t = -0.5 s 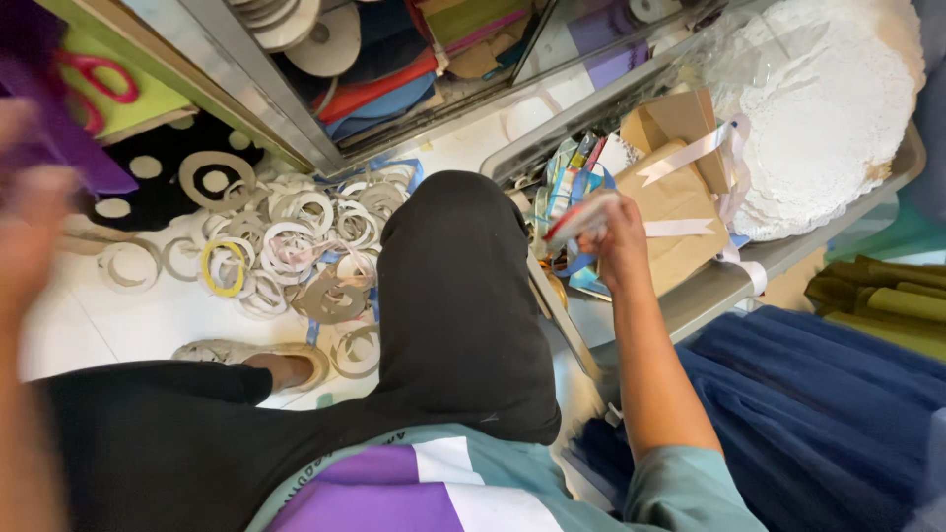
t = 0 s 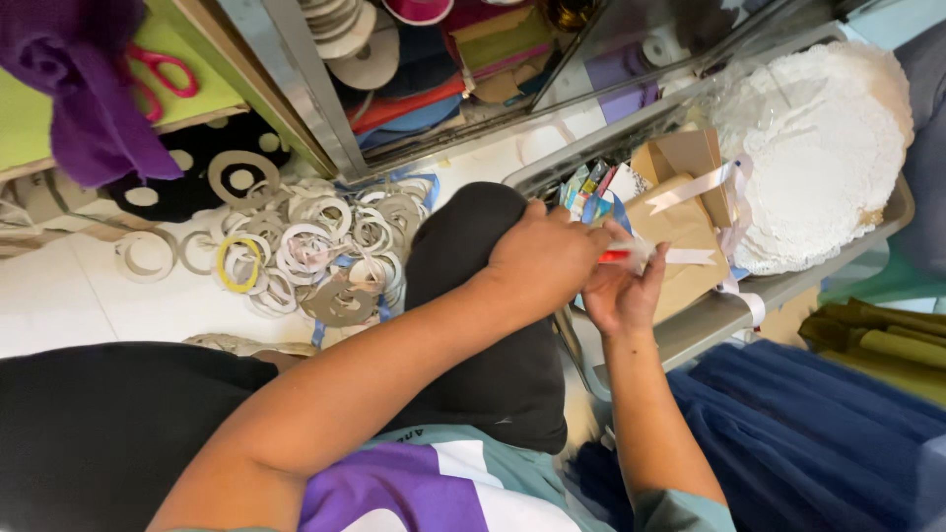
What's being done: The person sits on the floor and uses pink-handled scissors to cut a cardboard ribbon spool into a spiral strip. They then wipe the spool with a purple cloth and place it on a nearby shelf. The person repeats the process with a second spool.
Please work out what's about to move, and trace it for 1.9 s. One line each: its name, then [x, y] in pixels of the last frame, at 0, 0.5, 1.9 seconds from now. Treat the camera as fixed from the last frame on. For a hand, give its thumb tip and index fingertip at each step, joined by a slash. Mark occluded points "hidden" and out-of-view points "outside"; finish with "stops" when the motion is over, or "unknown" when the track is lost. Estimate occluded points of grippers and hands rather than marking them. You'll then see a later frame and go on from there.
white spool of red ribbon: [624, 256] [329, 214] [174, 172]
left hand: [596, 264]/[600, 246] [300, 243]/[297, 213] [88, 197]/[81, 192]
right hand: [667, 246]/[610, 219] [535, 201]/[558, 124] [171, 182]/[134, 171]

